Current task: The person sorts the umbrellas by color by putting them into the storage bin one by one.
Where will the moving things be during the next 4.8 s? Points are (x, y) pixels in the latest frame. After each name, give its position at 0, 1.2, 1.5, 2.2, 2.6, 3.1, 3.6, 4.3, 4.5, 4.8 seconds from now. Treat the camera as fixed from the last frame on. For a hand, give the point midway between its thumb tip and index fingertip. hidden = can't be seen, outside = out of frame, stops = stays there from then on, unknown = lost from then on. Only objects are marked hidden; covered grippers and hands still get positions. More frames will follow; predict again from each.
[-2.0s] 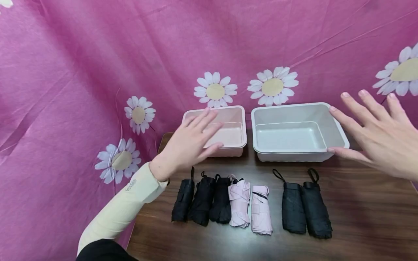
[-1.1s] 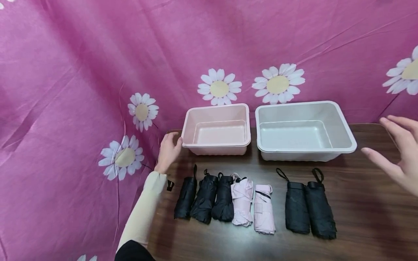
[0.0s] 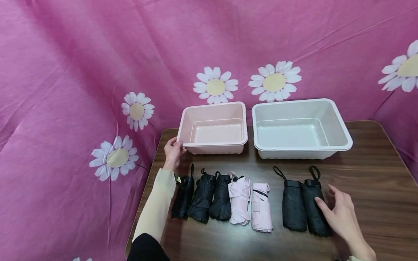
black folded umbrella: (316, 208) (317, 205) (317, 206) (315, 206) (314, 204) (313, 204) (311, 198) (303, 192) (301, 189) (295, 183)
right hand: (332, 193) (324, 204) (324, 203) (323, 202) (323, 202) (325, 201) (324, 195) (316, 190) (314, 185) (309, 179)

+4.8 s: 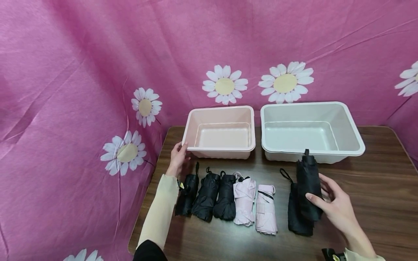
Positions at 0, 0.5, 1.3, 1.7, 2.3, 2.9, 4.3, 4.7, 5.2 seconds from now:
black folded umbrella: (309, 188) (299, 178) (282, 154) (275, 144) (260, 136) (249, 131) (246, 123) (225, 137) (225, 137)
right hand: (319, 184) (309, 173) (289, 151) (281, 141) (267, 132) (256, 128) (252, 121) (257, 125) (260, 125)

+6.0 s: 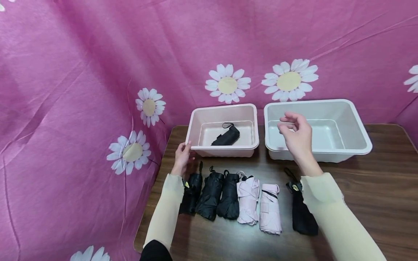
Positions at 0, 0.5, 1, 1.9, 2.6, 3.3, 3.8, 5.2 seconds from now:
black folded umbrella: (302, 212) (302, 212) (302, 212) (300, 208) (295, 207) (296, 207) (296, 208) (293, 204)
right hand: (287, 118) (303, 138) (306, 153) (308, 189) (302, 203) (302, 205) (301, 205) (306, 197)

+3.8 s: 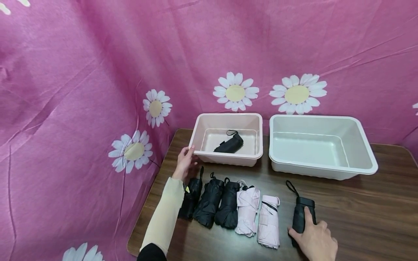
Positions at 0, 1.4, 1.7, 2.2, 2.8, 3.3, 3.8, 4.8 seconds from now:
black folded umbrella: (303, 222) (301, 216) (299, 213) (295, 200) (287, 182) (279, 165) (271, 151) (259, 139)
right hand: (303, 220) (309, 213) (305, 209) (301, 195) (293, 178) (287, 162) (280, 148) (267, 134)

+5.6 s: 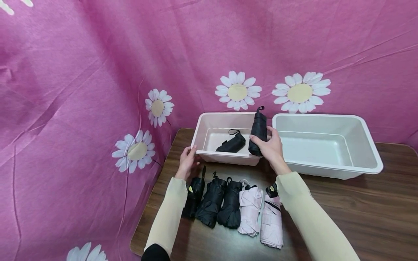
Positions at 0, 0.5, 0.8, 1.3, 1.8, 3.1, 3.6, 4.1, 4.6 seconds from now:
black folded umbrella: (258, 134) (247, 143) stops
right hand: (265, 130) (267, 135) (267, 136) (268, 135) (274, 139) (282, 203) (277, 220) stops

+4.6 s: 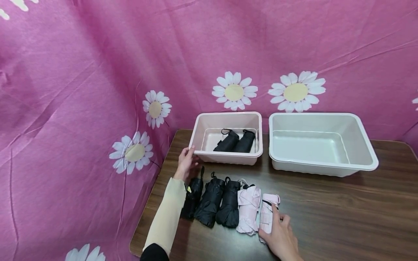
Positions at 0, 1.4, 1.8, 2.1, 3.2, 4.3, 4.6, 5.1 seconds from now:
pink folded umbrella with black stripe: (268, 219) (272, 214) (276, 207) (280, 201) (295, 170) (297, 136) (297, 134) (284, 138)
right hand: (273, 221) (280, 217) (285, 212) (289, 207) (302, 172) (303, 137) stops

